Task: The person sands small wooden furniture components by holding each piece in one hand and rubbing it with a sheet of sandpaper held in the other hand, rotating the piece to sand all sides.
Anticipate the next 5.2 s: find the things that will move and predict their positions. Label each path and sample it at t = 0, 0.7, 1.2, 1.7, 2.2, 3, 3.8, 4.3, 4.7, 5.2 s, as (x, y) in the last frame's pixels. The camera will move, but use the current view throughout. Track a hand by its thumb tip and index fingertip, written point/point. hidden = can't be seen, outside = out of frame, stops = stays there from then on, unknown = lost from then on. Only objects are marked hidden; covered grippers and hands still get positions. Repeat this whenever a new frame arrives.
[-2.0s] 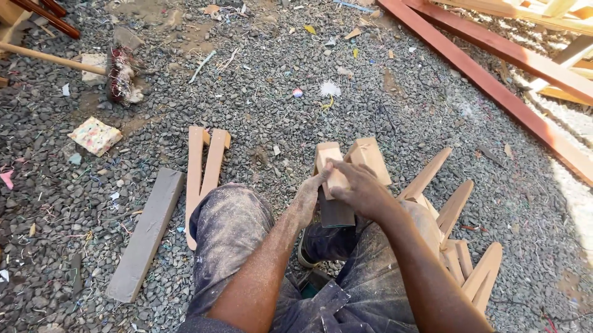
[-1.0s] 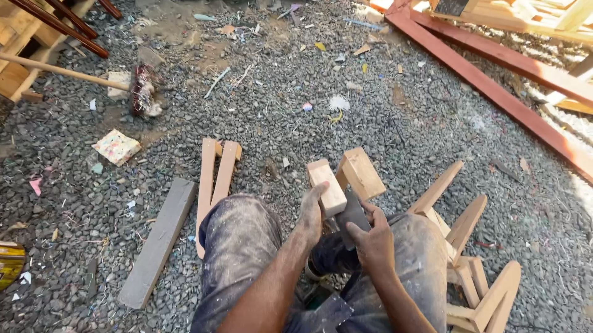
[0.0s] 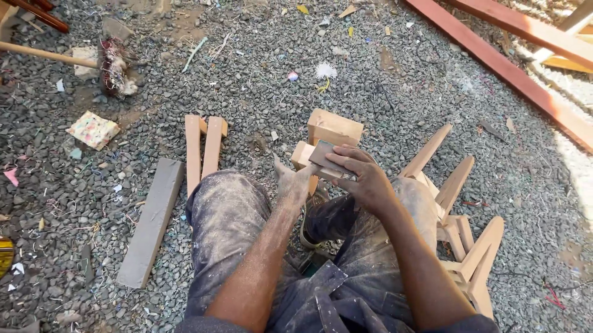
wooden furniture leg with two blocks: (317, 151) (329, 161) (325, 161) (323, 153) (322, 162) (320, 163) (321, 151) stops
dark folded sandpaper: (330, 157) (357, 155) (359, 152) (354, 154) (354, 154) (367, 162) (340, 171) (340, 172) (338, 171) (343, 164)
left hand: (322, 161)/(278, 156) (321, 164)/(324, 158) (318, 153)/(321, 151) (313, 145)/(319, 142) (342, 165)/(323, 168) (329, 153)/(331, 149) (341, 168)/(322, 146) (338, 167)/(324, 146) (340, 167)/(324, 147) (326, 151)/(325, 147)
right hand: (331, 186)/(328, 157) (347, 173)/(357, 144) (356, 163)/(359, 146) (348, 168)/(356, 151) (350, 166)/(360, 152) (373, 164)/(374, 157) (341, 175)/(340, 167) (334, 178)/(332, 159) (338, 176)/(333, 165) (333, 176)/(336, 166)

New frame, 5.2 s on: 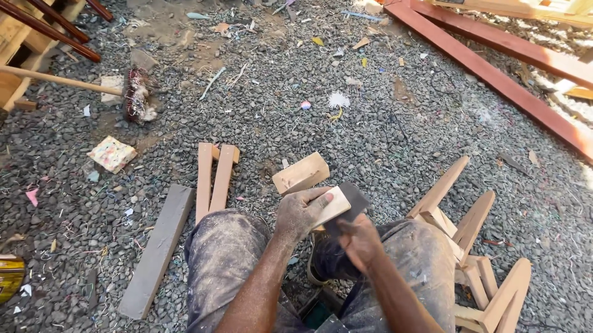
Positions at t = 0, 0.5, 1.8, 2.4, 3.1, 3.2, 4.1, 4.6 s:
wooden furniture leg with two blocks: (324, 201) (323, 200) (319, 195) (320, 199) (315, 195) (313, 195) (311, 193) (309, 198)
dark folded sandpaper: (347, 208) (344, 210) (338, 224) (336, 227) (335, 223) (344, 208) (349, 207) (340, 217)
left hand: (328, 197)/(329, 191) (327, 197)/(323, 193) (320, 190)/(319, 186) (323, 193)/(322, 190) (317, 188)/(317, 184) (318, 189)/(318, 184) (306, 183)/(312, 180) (305, 184)/(311, 180)
right hand: (337, 221)/(340, 209) (340, 225)/(339, 207) (336, 222)/(332, 209) (335, 220)/(330, 207) (333, 223)/(330, 211) (349, 213)/(350, 196) (348, 209)/(352, 196) (338, 217)/(343, 204)

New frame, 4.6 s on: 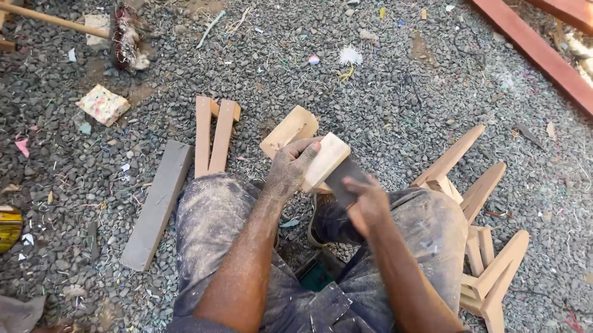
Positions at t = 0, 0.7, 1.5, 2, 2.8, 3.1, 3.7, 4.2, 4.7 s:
wooden furniture leg with two blocks: (321, 160) (333, 166) (336, 175) (344, 189) (346, 189) (346, 190) (358, 180) (364, 193) (368, 198)
dark folded sandpaper: (349, 182) (373, 147) (373, 152) (376, 155) (380, 156) (380, 158) (398, 148) (387, 144) (389, 147)
left hand: (317, 144)/(323, 140) (343, 156)/(348, 144) (325, 150)/(309, 129) (320, 148)/(321, 155) (337, 146)/(333, 149) (339, 151)/(333, 148) (346, 170)/(334, 142) (349, 180)/(353, 140) (356, 179)/(357, 141)
right hand: (347, 183)/(354, 169) (363, 156)/(377, 134) (359, 165)/(371, 143) (365, 174)/(372, 144) (368, 163)/(381, 146) (367, 163)/(379, 147) (396, 149)/(395, 144) (392, 142)/(411, 128) (377, 145)/(396, 132)

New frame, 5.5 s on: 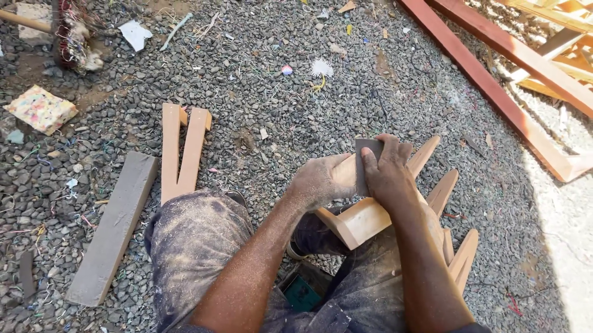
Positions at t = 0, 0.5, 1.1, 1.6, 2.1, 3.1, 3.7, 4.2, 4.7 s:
wooden furniture leg with two blocks: (357, 217) (364, 215) (366, 216) (364, 219) (363, 216) (350, 211) (338, 204) (337, 198) (328, 199)
dark folded sandpaper: (367, 165) (380, 151) (379, 153) (379, 148) (374, 167) (369, 153) (374, 151) (378, 154) (361, 159)
left hand: (359, 192)/(350, 158) (354, 162)/(363, 163) (355, 164)/(360, 168) (352, 163)/(357, 170) (347, 162)/(351, 165) (337, 144)/(337, 158) (341, 144)/(318, 141) (327, 149)/(323, 142) (341, 174)/(335, 142)
right hand: (367, 150)/(376, 140) (389, 135)/(400, 134) (388, 139)/(399, 139) (386, 134)/(399, 132) (370, 141)/(364, 159) (363, 161)/(362, 143) (363, 152)/(372, 148) (371, 153)/(377, 146) (356, 155)/(358, 141)

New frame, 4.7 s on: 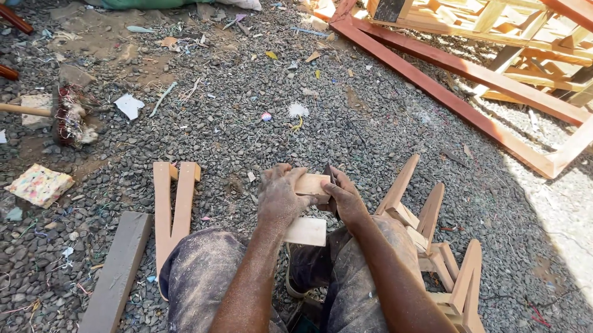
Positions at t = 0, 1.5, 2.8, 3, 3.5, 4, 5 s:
wooden furniture leg with two blocks: (308, 225) (312, 225) (317, 238) (324, 238) (324, 239) (329, 235) (324, 235)
dark folded sandpaper: (332, 183) (316, 180) (320, 174) (314, 181) (315, 184) (323, 175) (327, 185)
left hand: (313, 199)/(304, 172) (299, 199)/(293, 189) (312, 182)/(310, 195) (311, 188)/(309, 197) (308, 189)/(308, 200) (313, 207)/(305, 196) (312, 211)/(303, 200)
right hand: (326, 180)/(327, 168) (321, 191)/(310, 170) (328, 208)/(315, 175) (320, 202)/(312, 170) (307, 188)/(311, 176) (318, 176)/(320, 195) (328, 160)/(323, 178)

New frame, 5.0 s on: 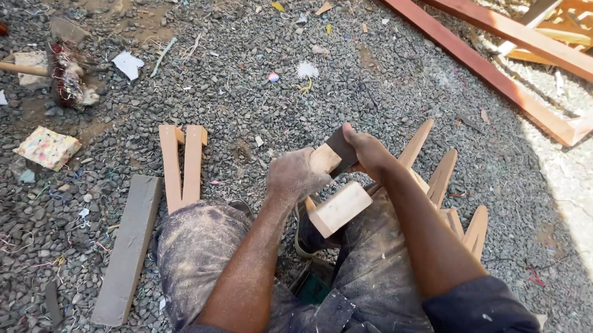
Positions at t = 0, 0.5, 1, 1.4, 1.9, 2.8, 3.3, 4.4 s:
wooden furniture leg with two blocks: (336, 203) (319, 206) (320, 208) (326, 199) (325, 212) (333, 213) (332, 209) (332, 202)
dark folded sandpaper: (341, 151) (335, 157) (329, 164) (335, 149) (323, 145) (333, 144) (332, 147) (328, 152)
left hand: (325, 178)/(315, 167) (314, 183)/(304, 162) (316, 182)/(307, 163) (316, 174)/(306, 161) (317, 159)/(315, 166) (325, 156)/(319, 169) (326, 165)/(317, 166) (316, 162)/(309, 164)
right hand: (344, 124)/(336, 143) (346, 127)/(337, 145) (335, 137)/(326, 156) (339, 133)/(330, 148) (342, 175)/(324, 135) (326, 159)/(337, 127) (325, 155)/(330, 136) (328, 169)/(327, 141)

